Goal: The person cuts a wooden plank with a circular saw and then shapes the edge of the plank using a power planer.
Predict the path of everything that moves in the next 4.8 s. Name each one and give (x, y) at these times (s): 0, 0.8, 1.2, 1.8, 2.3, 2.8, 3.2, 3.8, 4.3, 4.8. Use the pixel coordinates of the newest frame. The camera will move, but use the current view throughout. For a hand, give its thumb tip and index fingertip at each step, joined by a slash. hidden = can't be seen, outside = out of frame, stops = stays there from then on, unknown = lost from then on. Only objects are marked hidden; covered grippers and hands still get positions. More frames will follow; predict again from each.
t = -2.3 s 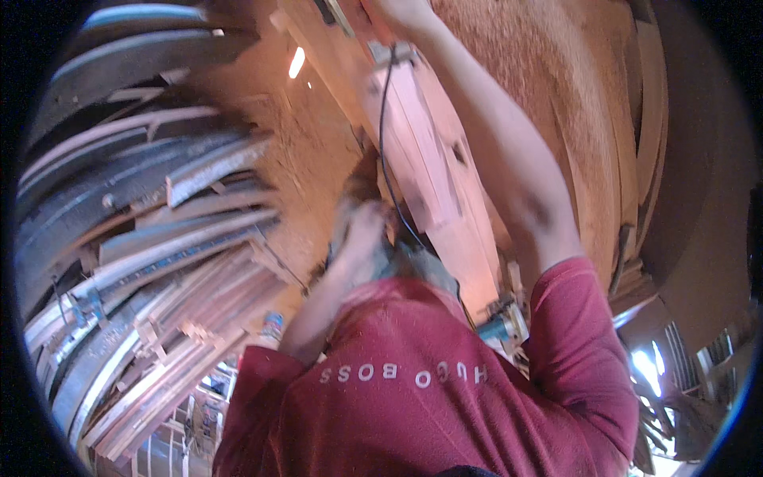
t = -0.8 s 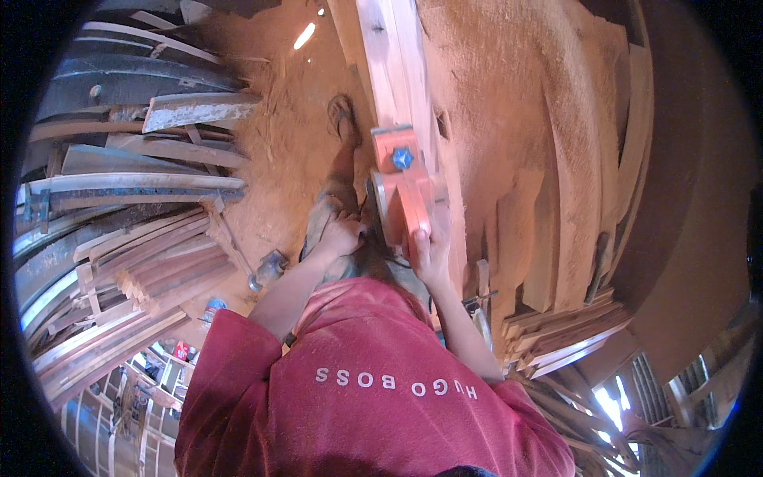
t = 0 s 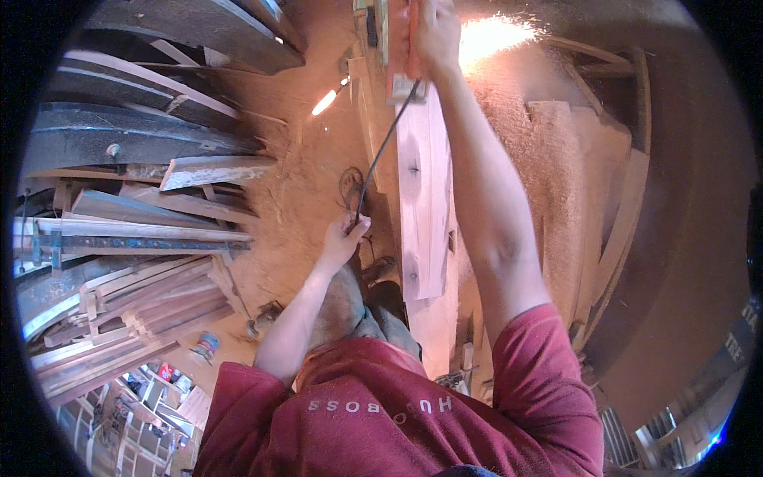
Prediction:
orange power planer: (405, 42) (414, 322) (419, 227) (408, 41) (412, 195) (415, 313) (416, 209) (411, 32) (407, 167) (413, 315)
black power cord: (379, 155) (354, 324) (347, 278) (371, 153) (337, 254) (352, 326) (343, 272) (360, 151) (338, 241) (357, 325)
left hand: (366, 223)/(364, 226) (339, 303)/(337, 299) (320, 276)/(320, 271) (345, 221)/(345, 219) (315, 261)/(310, 260) (327, 296)/(324, 292) (302, 264)/(304, 257) (322, 207)/(317, 206) (313, 249)/(309, 245) (335, 298)/(333, 292)
right hand: outside/(410, 6) (420, 355)/(414, 343) (424, 248)/(418, 247) (421, 9)/(412, 31) (424, 191)/(420, 177) (417, 341)/(413, 330) (423, 233)/(416, 230) (424, 15)/(413, 40) (424, 155)/(416, 150) (416, 345)/(412, 333)

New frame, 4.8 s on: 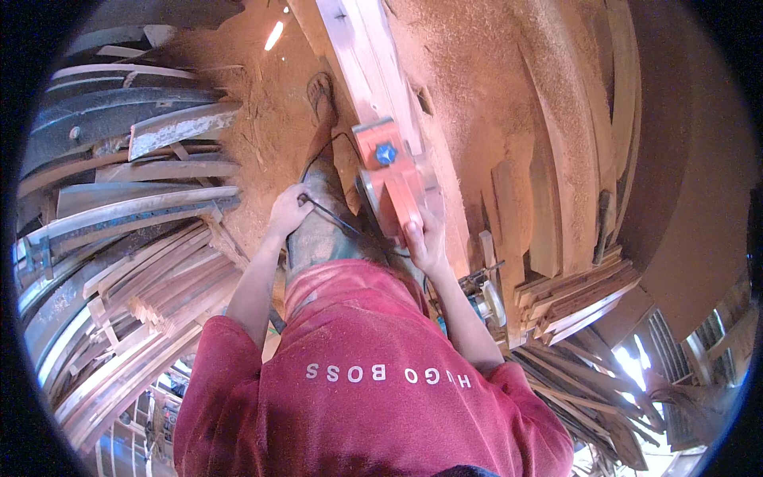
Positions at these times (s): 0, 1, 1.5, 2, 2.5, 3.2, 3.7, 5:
orange power planer: (393, 187) outside outside (431, 197) (395, 75) outside outside outside
black power cord: (334, 218) (280, 20) (266, 0) (382, 53) stops
left hand: (312, 202)/(309, 197) (268, 108)/(263, 112) (267, 87)/(285, 98) (343, 187)/(344, 179) (363, 163)/(356, 151) (372, 144)/(356, 138) (336, 152)/(339, 148) (324, 120)/(326, 117)
right hand: (404, 221)/(401, 213) outside unknown

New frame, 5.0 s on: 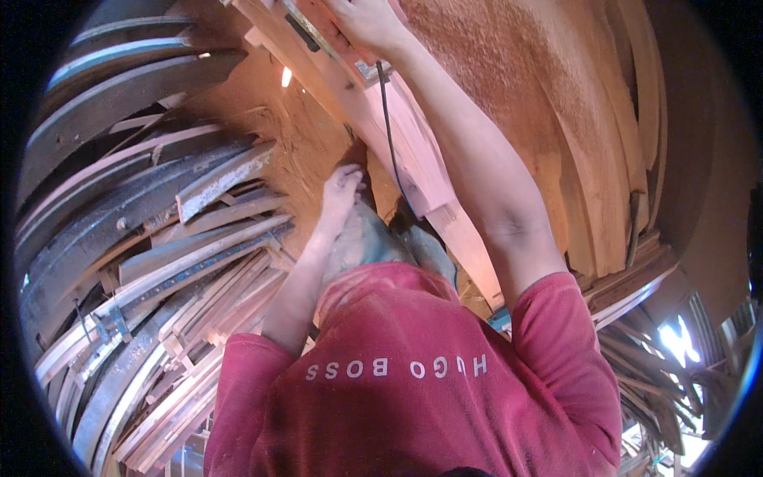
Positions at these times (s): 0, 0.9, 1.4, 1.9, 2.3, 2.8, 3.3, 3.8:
orange power planer: (334, 24) (415, 143) (331, 18) outside (307, 25) (437, 240) (378, 126) (430, 227)
left hand: (358, 175)/(359, 168) (376, 191)/(376, 184) (376, 153)/(356, 127) (377, 157)/(359, 130) (356, 166)/(351, 155) (350, 195)/(354, 196) (326, 183)/(331, 182) (344, 204)/(348, 201)
right hand: outside/(321, 1) (437, 166)/(433, 167) (338, 15)/(349, 36) outside outside (448, 277)/(445, 263) (384, 143)/(389, 145) (442, 260)/(439, 251)

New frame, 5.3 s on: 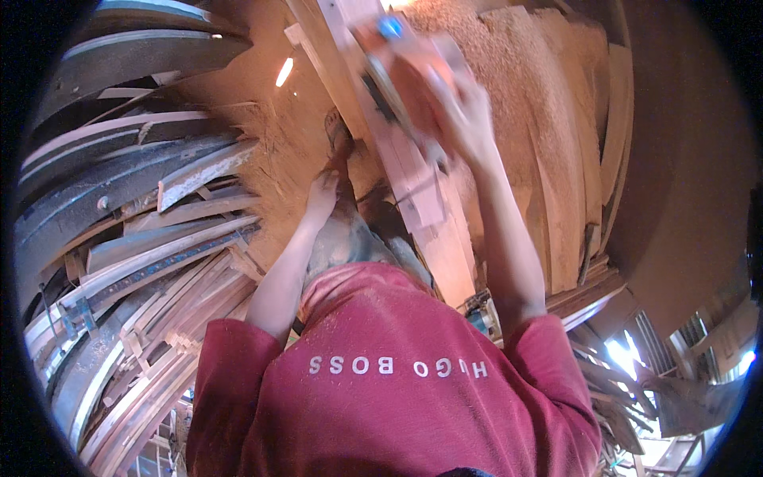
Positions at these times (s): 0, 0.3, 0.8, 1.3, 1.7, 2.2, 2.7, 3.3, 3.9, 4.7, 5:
orange power planer: (408, 81) (503, 284) (507, 311) (510, 296) (515, 290) (518, 294) (516, 292) (495, 286) (443, 258) (412, 152) (438, 244)
pale knotted wooden plank: (397, 149) (393, 137) (378, 161) (414, 249) (439, 270) (476, 292) (471, 277) (403, 210) (401, 180) (411, 204) (393, 176)
left hand: (334, 173)/(341, 177) (410, 201)/(391, 202) (370, 202)/(364, 196) (384, 268)/(383, 251) (398, 261)/(410, 237) (400, 336)/(428, 299) (402, 336)/(433, 286) (386, 225)/(381, 214) (384, 217)/(368, 197) (388, 216)/(380, 197) (385, 217)/(374, 197)
right hand: (430, 74)/(427, 90) (528, 293)/(513, 305) (532, 324)/(515, 320) (533, 304)/(518, 312) (537, 299)/(520, 308) (541, 302)/(524, 311) (539, 304)/(523, 300) (512, 298)/(501, 297) (455, 280)/(445, 273) (423, 141)/(417, 145) (449, 264)/(444, 259)

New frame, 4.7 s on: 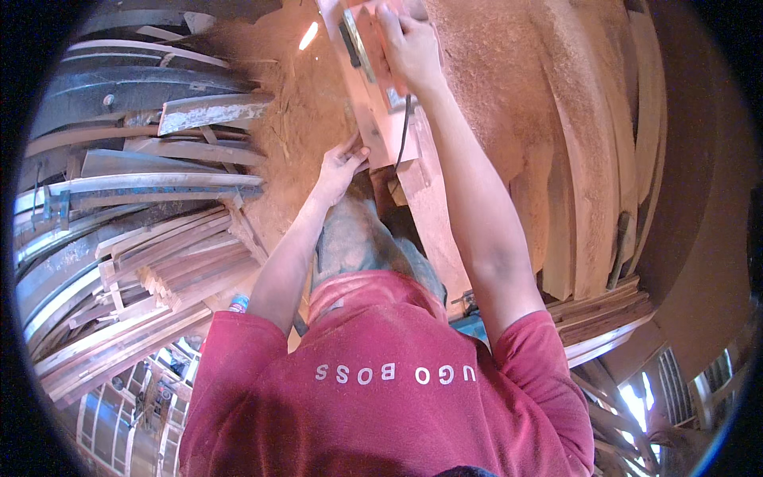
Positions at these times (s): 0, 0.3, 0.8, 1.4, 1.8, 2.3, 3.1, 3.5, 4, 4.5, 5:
orange power planer: (379, 42) (416, 173) (390, 99) outside (419, 192) (390, 93) outside outside (381, 167) (374, 151) (332, 24)
pale knotted wooden plank: (376, 101) (360, 67) (357, 35) (383, 82) (359, 65) (354, 31) (366, 56) (354, 46) (368, 72) (368, 63) outside
left hand: (366, 149)/(363, 132) (362, 150)/(356, 133) (365, 156)/(361, 137) (365, 152)/(364, 137) (355, 125)/(345, 111) (355, 127)/(347, 108) (359, 143)/(355, 123) (358, 143)/(357, 127) (321, 107)/(356, 118) (320, 107)/(359, 120) (326, 111)/(361, 123)
right hand: (386, 21)/(389, 43) (427, 198)/(425, 198) (405, 109)/(402, 120) outside (436, 217)/(430, 218) (404, 104)/(405, 122) outside outside (385, 201)/(386, 191) (372, 181)/(375, 179) (330, 32)/(339, 44)

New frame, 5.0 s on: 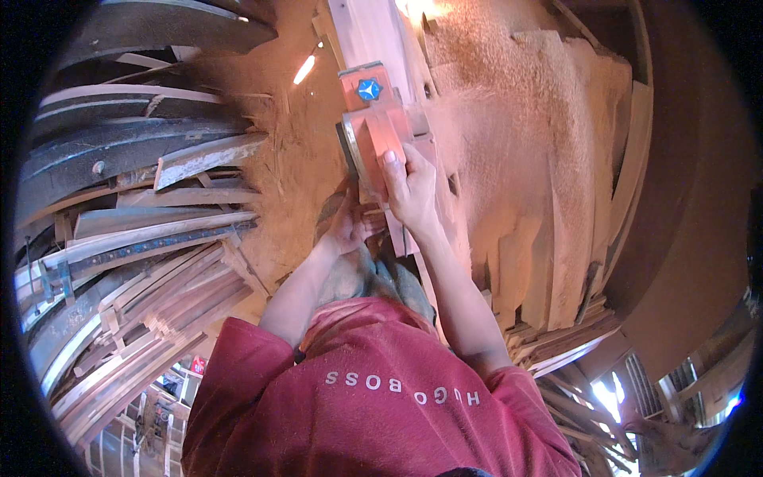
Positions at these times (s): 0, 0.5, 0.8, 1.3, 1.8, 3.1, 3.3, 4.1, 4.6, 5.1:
orange power planer: (379, 135) (342, 5) outside (429, 249) (430, 242) outside outside (512, 333) (512, 335) (518, 330)
pale knotted wooden plank: (372, 54) (388, 143) (384, 124) (381, 131) (376, 121) (371, 109) (380, 126) (445, 110) (365, 109) (366, 103)
left hand: (348, 189)/(381, 199) (351, 187)/(382, 209) (348, 190)/(381, 208) (345, 199)/(377, 210) (343, 200)/(375, 209) (388, 218)/(384, 211) (374, 202)/(368, 192) (451, 144)/(474, 84) (387, 139)/(414, 158) (387, 212)/(385, 207)
right hand: (383, 154)/(383, 154) outside/(352, 15) outside (444, 272)/(437, 272) (442, 268)/(433, 261) outside outside (536, 352)/(519, 344) (536, 354)/(520, 344) (543, 348)/(525, 338)

